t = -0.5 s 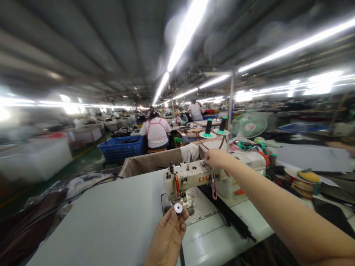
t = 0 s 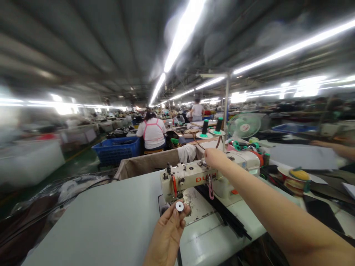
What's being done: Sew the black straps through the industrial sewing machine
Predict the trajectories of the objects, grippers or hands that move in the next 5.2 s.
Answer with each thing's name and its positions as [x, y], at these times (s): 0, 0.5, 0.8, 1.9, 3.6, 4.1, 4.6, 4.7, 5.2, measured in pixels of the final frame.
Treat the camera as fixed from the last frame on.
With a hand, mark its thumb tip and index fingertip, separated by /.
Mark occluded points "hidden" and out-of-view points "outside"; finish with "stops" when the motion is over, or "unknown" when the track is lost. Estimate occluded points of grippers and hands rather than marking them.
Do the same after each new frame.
silver metal bobbin: [180, 206] [185, 222] [182, 221] [185, 226] hidden hidden [184, 259] [177, 232] [170, 210]
pink-handled thread snips: [211, 188] [211, 188] [211, 188] [211, 188] [220, 175] [209, 169] [206, 187] [204, 201] [189, 240]
left hand: [179, 208]/[180, 201] [182, 225]/[185, 214] [179, 225]/[184, 217] [182, 229]/[186, 220] unknown
right hand: [202, 160]/[204, 156] [206, 162]/[206, 156] [203, 161]/[204, 156] [202, 162]/[203, 156] [219, 176]/[219, 179] [212, 169]/[214, 172] [206, 186]/[208, 191] [201, 200]/[203, 206] [187, 240]/[193, 250]

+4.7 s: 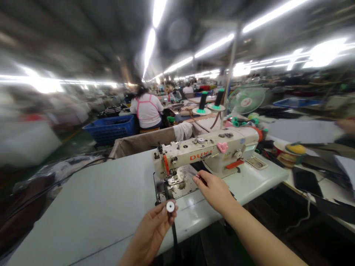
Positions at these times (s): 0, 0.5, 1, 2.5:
silver metal bobbin: [170, 207] [163, 188] [164, 187] [171, 245]
pink-handled thread snips: [199, 177] [183, 211] [178, 216] hidden
left hand: [168, 208]/[172, 202] [162, 189]/[165, 185] [163, 188]/[166, 184] [170, 240]/[172, 244]
right hand: [195, 177]/[197, 182] [181, 211]/[186, 219] [177, 214]/[184, 223] [168, 253]/[165, 243]

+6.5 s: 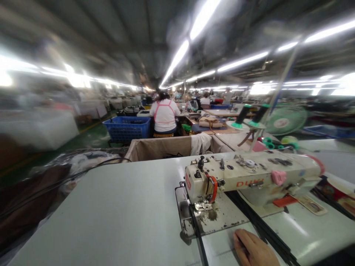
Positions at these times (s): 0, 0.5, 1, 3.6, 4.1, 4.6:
black strap: [199, 238] [199, 238] [196, 235] [193, 253] [195, 253] [161, 256]
sewing machine handwheel with orange rim: [319, 166] [319, 166] [319, 166] hidden hidden [331, 173]

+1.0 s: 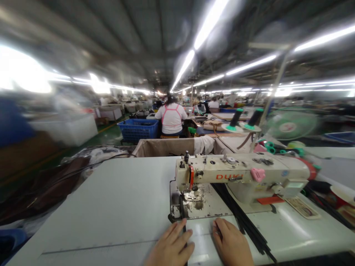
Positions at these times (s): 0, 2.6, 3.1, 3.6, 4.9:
pink-handled thread snips: [219, 231] hidden hidden hidden [176, 229]
black strap: [184, 222] [179, 235] [181, 235] [151, 231] [146, 235]
sewing machine handwheel with orange rim: [310, 170] hidden hidden [300, 171] [300, 171]
left hand: [186, 252]/[191, 245] [172, 209]/[178, 204] [173, 209]/[178, 204] [165, 199]/[168, 202] [158, 208]/[164, 212]

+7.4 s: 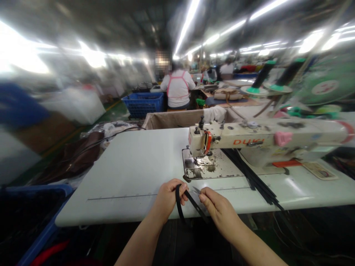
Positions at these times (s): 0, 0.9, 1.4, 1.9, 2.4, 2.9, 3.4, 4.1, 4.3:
pink-handled thread snips: [199, 193] [193, 202] [193, 203] [196, 199] [209, 203] [196, 205] [206, 192] [212, 241] [209, 230]
black strap: [178, 199] [170, 202] [171, 202] [171, 204] [176, 205] [172, 205] [174, 206] [194, 208] [193, 205]
left hand: [189, 183]/[188, 192] [181, 185]/[181, 194] [181, 185]/[181, 195] [183, 187]/[183, 197] [190, 190]/[188, 199] [184, 187]/[184, 197] [187, 188]/[187, 198] [202, 191]/[201, 174] [201, 190]/[199, 170]
right hand: [199, 195]/[203, 206] [197, 200]/[197, 205] [196, 202]/[198, 209] [198, 199]/[203, 211] [196, 199]/[197, 207] [198, 203]/[203, 215] [205, 194]/[211, 207] [203, 223]/[194, 219] [205, 217]/[195, 213]

